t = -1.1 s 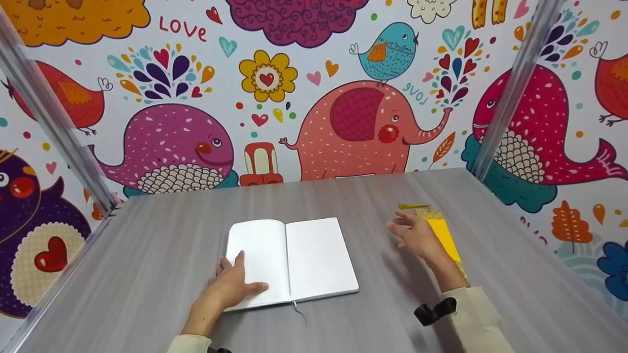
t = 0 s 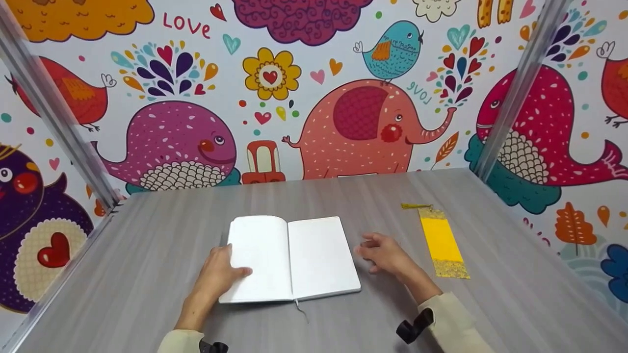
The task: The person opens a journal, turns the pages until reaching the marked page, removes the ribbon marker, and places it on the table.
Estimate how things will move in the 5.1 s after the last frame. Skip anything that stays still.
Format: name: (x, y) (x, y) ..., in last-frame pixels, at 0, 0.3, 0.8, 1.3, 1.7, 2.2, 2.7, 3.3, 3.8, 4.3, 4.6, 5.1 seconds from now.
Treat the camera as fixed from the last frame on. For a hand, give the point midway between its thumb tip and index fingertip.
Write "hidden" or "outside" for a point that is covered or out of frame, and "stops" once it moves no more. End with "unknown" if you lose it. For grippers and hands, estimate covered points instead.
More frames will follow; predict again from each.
green hardcover journal: (291, 259) (291, 259) (292, 257) (292, 256) (294, 256) (301, 253) (308, 253) (319, 253) (320, 251) (322, 254) stops
left hand: (238, 261) (234, 261) (229, 254) (234, 244) (243, 237) (261, 228) (275, 226) (295, 230) (320, 248) (331, 263) (331, 269) (332, 273)
right hand: (357, 247) (351, 253) (346, 260) (347, 264) (347, 264) (348, 264) (348, 262) (354, 247) (352, 248) (349, 251) (346, 256) (346, 264)

